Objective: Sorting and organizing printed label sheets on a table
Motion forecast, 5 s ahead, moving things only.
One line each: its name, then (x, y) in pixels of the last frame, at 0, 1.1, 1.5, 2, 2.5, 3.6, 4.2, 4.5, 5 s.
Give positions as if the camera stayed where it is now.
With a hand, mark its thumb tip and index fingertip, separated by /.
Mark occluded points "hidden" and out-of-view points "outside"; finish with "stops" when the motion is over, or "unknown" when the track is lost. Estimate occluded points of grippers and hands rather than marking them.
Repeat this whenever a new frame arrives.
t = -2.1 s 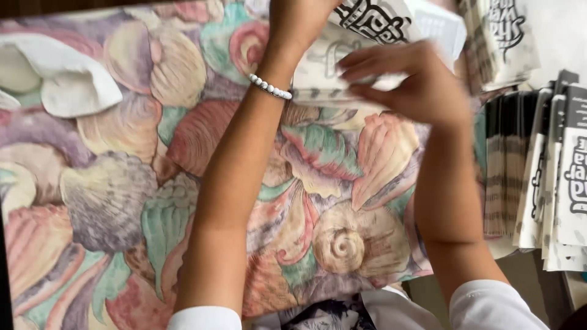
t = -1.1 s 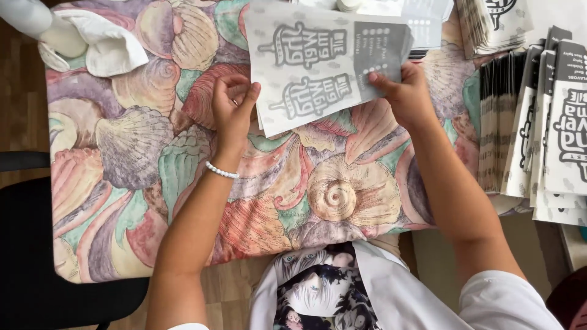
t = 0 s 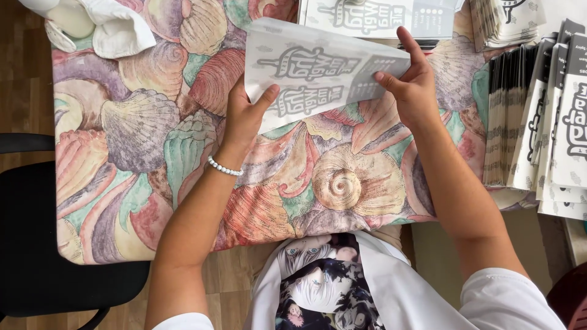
printed shawarma paper wrapper: (321, 73) (323, 75) (324, 72) (326, 86) (348, 133) (336, 150) stops
left hand: (277, 86)/(272, 67) (278, 87)/(276, 79) (277, 85)/(275, 75) (278, 87)/(278, 75) (302, 152)/(293, 126) (290, 101)/(293, 101) (291, 103)/(293, 101) (293, 104)/(294, 103) (288, 106)/(294, 103)
right hand: (376, 77)/(400, 31) (369, 81)/(376, 59) (379, 59)/(408, 29) (333, 37)/(339, 27) (341, 84)/(340, 82) (349, 104)/(336, 105) (349, 105)/(337, 104) (344, 102)/(339, 105) (347, 103)/(333, 103)

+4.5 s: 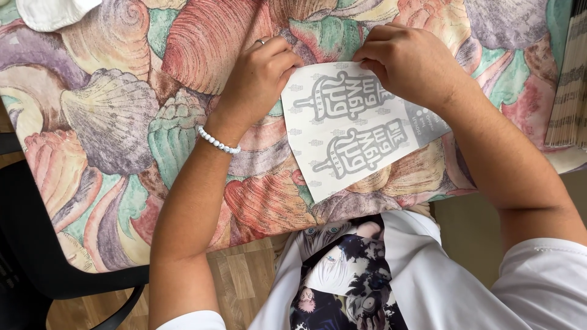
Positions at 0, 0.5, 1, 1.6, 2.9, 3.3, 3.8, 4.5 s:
printed shawarma paper wrapper: (358, 125) (361, 126) (364, 129) (361, 131) (371, 126) (369, 126) stops
left hand: (298, 71)/(299, 69) (292, 73)/(299, 69) (310, 70)/(295, 78) (311, 75)/(302, 79) (317, 103)/(327, 76) (310, 92)/(347, 66) (316, 91)/(354, 69) (325, 93)/(354, 68)
right hand: (365, 58)/(359, 63) (370, 60)/(350, 60) (367, 77)/(336, 65) (369, 67)/(327, 70) (448, 56)/(398, 59) (437, 66)/(389, 62) (440, 60)/(378, 62) (489, 45)/(467, 44)

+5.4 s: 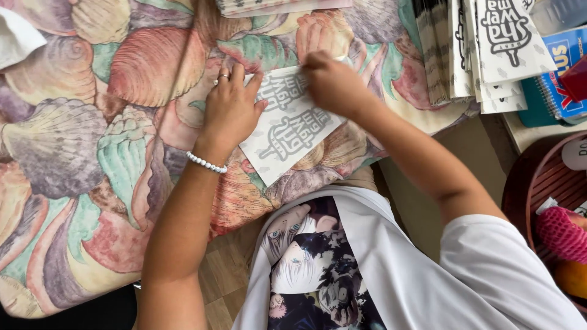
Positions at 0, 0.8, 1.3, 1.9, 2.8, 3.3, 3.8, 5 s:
printed shawarma paper wrapper: (289, 119) (291, 118) (290, 113) (293, 114) (296, 63) (329, 53) (285, 78) (290, 67)
left hand: (267, 102)/(259, 75) (263, 100)/(256, 78) (265, 101)/(262, 73) (269, 101)/(257, 77) (264, 60)/(259, 51) (210, 104)/(228, 54) (221, 83)/(221, 71) (245, 112)/(245, 108)
right hand: (306, 78)/(304, 81) (288, 85)/(278, 78) (329, 71)/(326, 68) (340, 67)/(331, 70) (334, 55)/(340, 21) (347, 18)/(368, 17) unknown

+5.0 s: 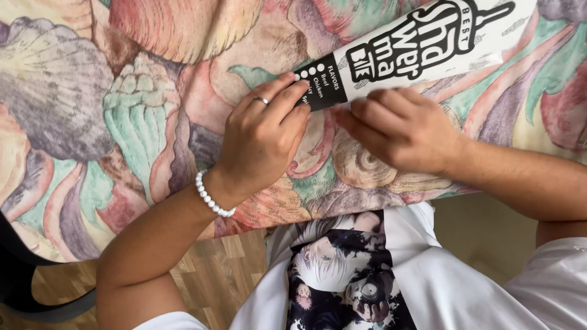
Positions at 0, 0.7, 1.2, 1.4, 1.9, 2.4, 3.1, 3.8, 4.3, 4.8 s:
printed shawarma paper wrapper: (399, 53) (394, 64) (386, 59) (387, 62) (387, 64) (388, 65) (386, 63) (385, 62) (385, 68) (382, 66)
left hand: (305, 108)/(307, 102) (304, 112)/(313, 108) (307, 115)/(314, 108) (306, 116)/(313, 109) (303, 110)/(305, 105) (297, 115)/(308, 109) (300, 115)/(323, 102) (311, 119)/(333, 105) (311, 114)/(328, 107) (305, 112)/(323, 105)
right hand: (351, 116)/(335, 111) (346, 108)/(339, 100) (394, 93)/(384, 85) (392, 94)/(384, 84) (438, 81)/(421, 76) (451, 76)/(439, 71) (355, 104)/(347, 99) (431, 79)/(410, 79) (427, 87)/(416, 81) (444, 80)/(432, 78)

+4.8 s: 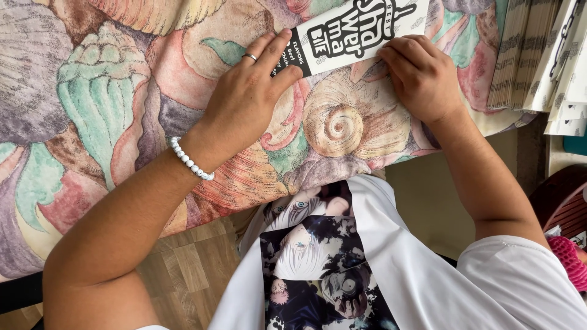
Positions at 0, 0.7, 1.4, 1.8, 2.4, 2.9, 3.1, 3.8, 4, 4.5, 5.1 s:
printed shawarma paper wrapper: (344, 37) (351, 32) (342, 37) (344, 36) (350, 24) (344, 32) (338, 33) (390, 40) (352, 57) (369, 73) outside
left hand: (282, 78)/(297, 73) (288, 83)/(298, 70) (283, 87)/(308, 74) (284, 88)/(305, 71) (276, 85)/(290, 62) (275, 82)/(284, 53) (275, 65)/(265, 37) (315, 45)/(314, 29) (276, 25)/(278, 20) (304, 49)/(305, 42) outside
right hand: (392, 50)/(382, 50) (295, 36)/(293, 28) unknown

